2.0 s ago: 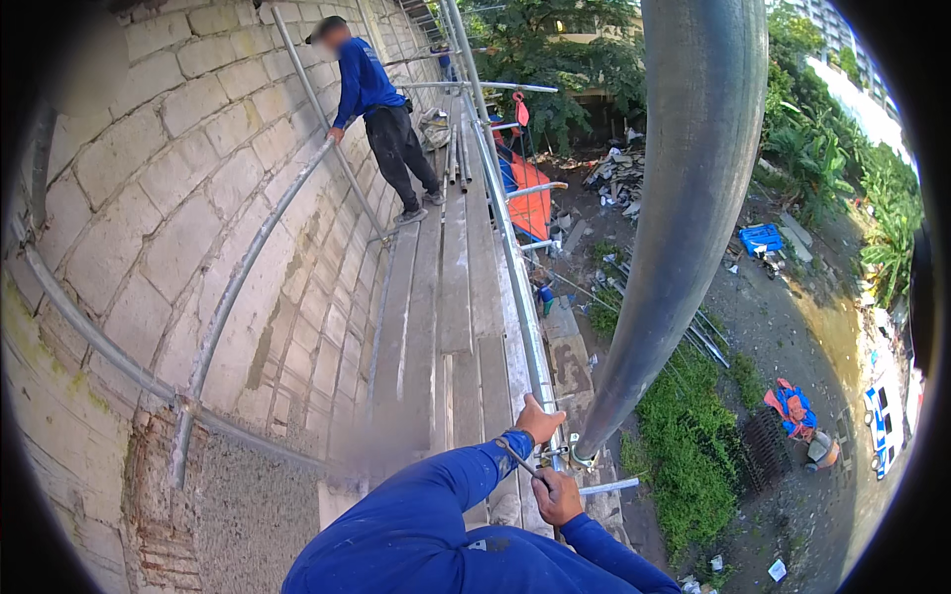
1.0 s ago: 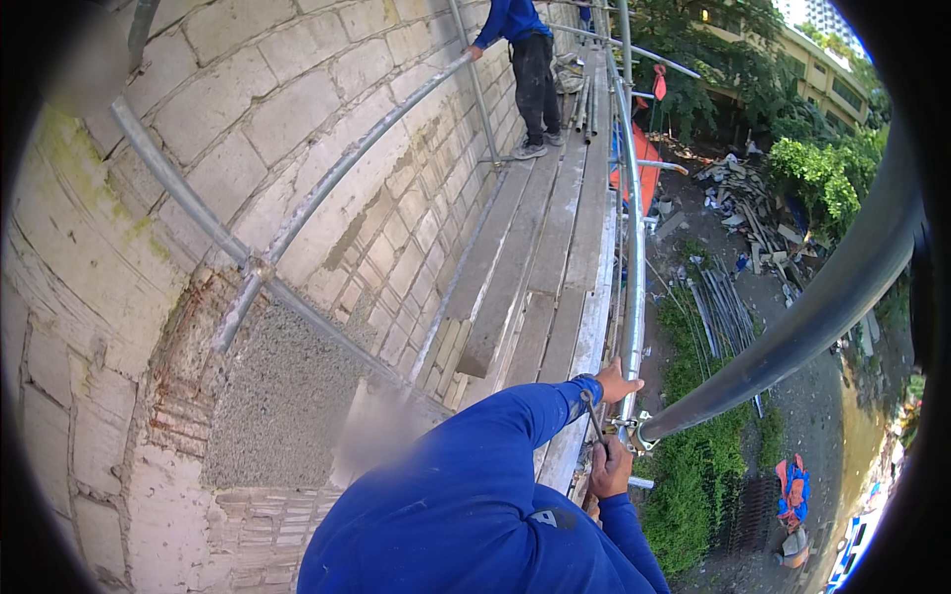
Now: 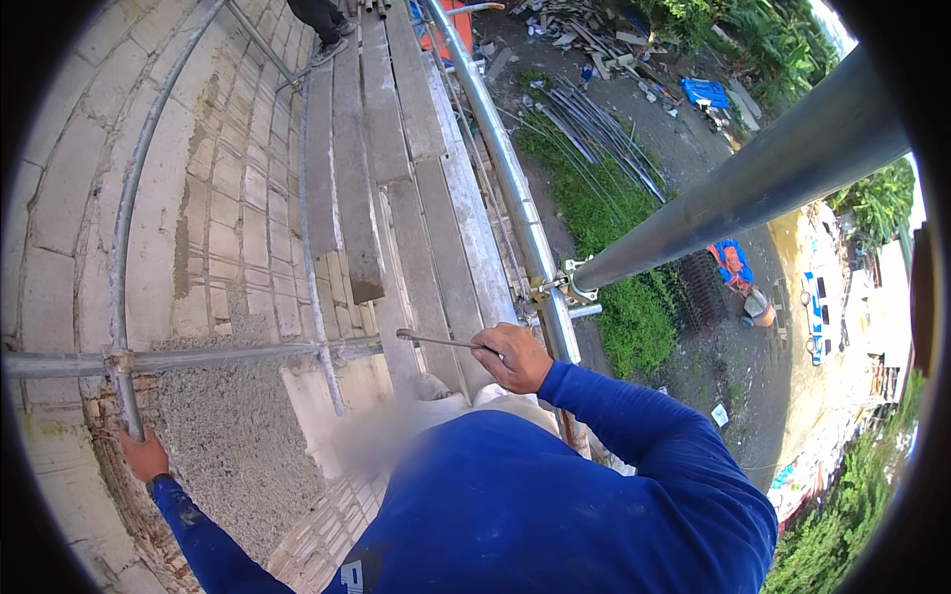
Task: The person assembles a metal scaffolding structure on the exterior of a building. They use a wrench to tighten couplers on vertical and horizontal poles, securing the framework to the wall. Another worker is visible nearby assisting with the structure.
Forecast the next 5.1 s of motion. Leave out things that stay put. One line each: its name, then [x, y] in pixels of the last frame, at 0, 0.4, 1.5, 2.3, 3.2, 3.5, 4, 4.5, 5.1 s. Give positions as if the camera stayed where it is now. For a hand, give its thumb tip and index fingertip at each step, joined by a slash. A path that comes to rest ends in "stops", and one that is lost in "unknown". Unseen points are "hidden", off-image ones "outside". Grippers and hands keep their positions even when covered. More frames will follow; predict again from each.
metal combination wrench: [450, 343] [415, 350] [296, 356] [232, 446] [128, 447] [113, 404] [115, 401] [108, 394] [94, 414]
left hand: [140, 428]/[120, 424] [145, 429]/[119, 423] [318, 364]/[338, 344] [244, 459]/[244, 448] [136, 461]/[131, 451] [125, 426]/[121, 416] [127, 428]/[122, 416] [112, 422]/[113, 410] [90, 422]/[98, 416]
right hand: [478, 354]/[479, 348] [437, 372]/[443, 370] [331, 373]/[341, 384] [182, 341]/[177, 338] [106, 315]/[111, 310] stops

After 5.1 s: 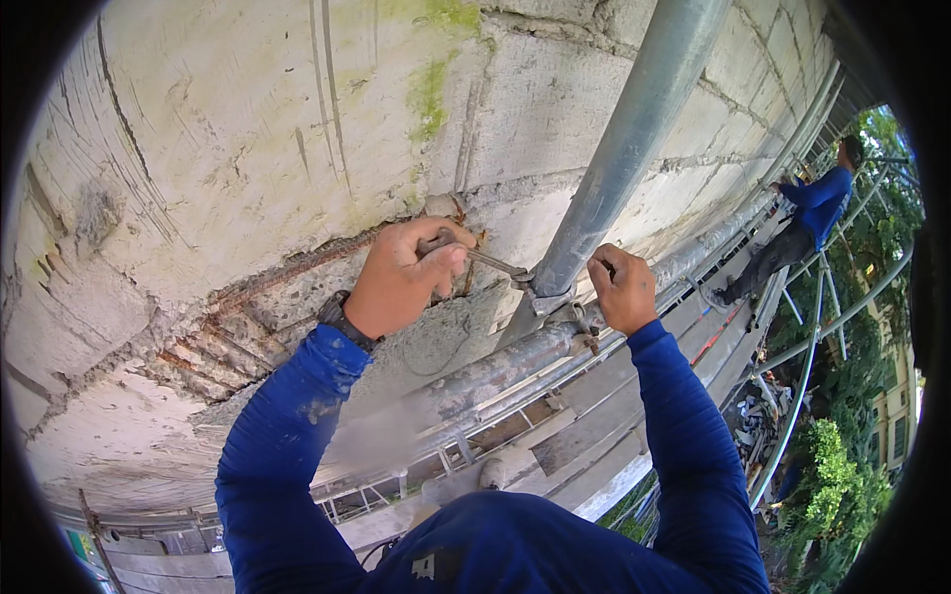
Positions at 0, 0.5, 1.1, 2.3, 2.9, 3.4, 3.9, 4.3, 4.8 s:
metal combination wrench: [478, 257] [538, 217] [534, 249] hidden hidden [571, 203] [663, 305] [745, 264] [679, 198]
left hand: [467, 249]/[464, 254] [566, 184]/[560, 194] [583, 219]/[586, 219] [537, 328]/[533, 293] [524, 311]/[521, 284] [519, 306]/[518, 277] [414, 328]/[476, 315] [477, 405]/[467, 355] [465, 400]/[461, 358]
right hand: [594, 262]/[595, 264] [594, 258]/[596, 261] [612, 177]/[600, 177] [613, 260]/[604, 254] [561, 294]/[553, 285] [560, 214]/[557, 221] [663, 297]/[648, 309] [733, 272]/[708, 279] [664, 202]/[648, 213]

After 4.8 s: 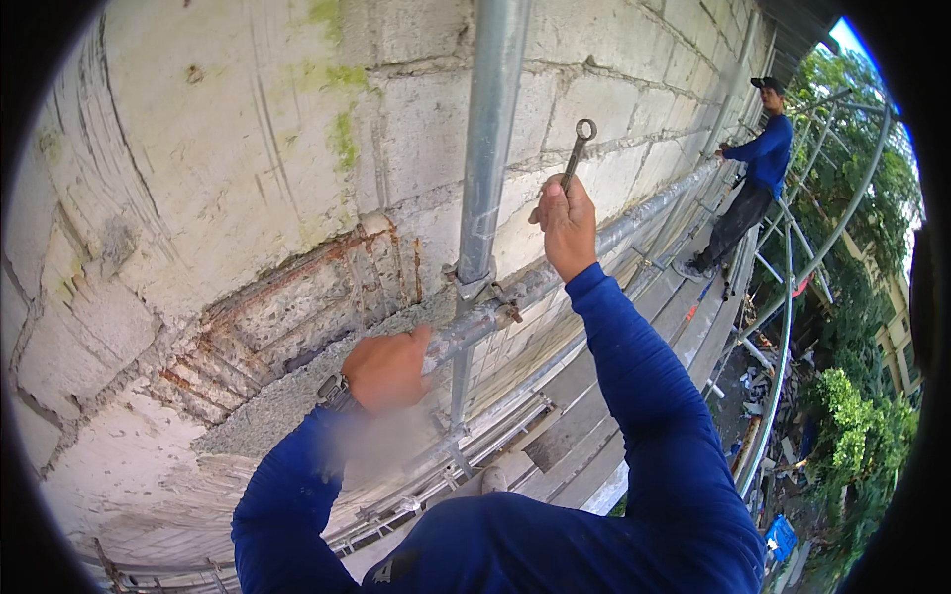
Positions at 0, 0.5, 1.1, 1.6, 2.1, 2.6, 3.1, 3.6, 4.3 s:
metal combination wrench: [568, 172] [503, 218] [568, 235] [393, 295] [386, 297] [398, 296] [357, 277] [390, 319] hidden
left hand: [419, 384]/[410, 349] [414, 385]/[404, 346] [433, 379]/[420, 347] [433, 378]/[418, 350] [432, 380]/[416, 361] [432, 368]/[416, 350] [416, 382]/[401, 351] [422, 392]/[404, 367] [424, 401]/[406, 375]
right hand: [553, 180]/[544, 193] [498, 232]/[498, 237] [556, 233]/[542, 261] [375, 291]/[389, 294] [387, 307]/[398, 300] [391, 299]/[404, 295] [351, 287]/[366, 274] [389, 325]/[399, 313] [392, 341]/[397, 324]

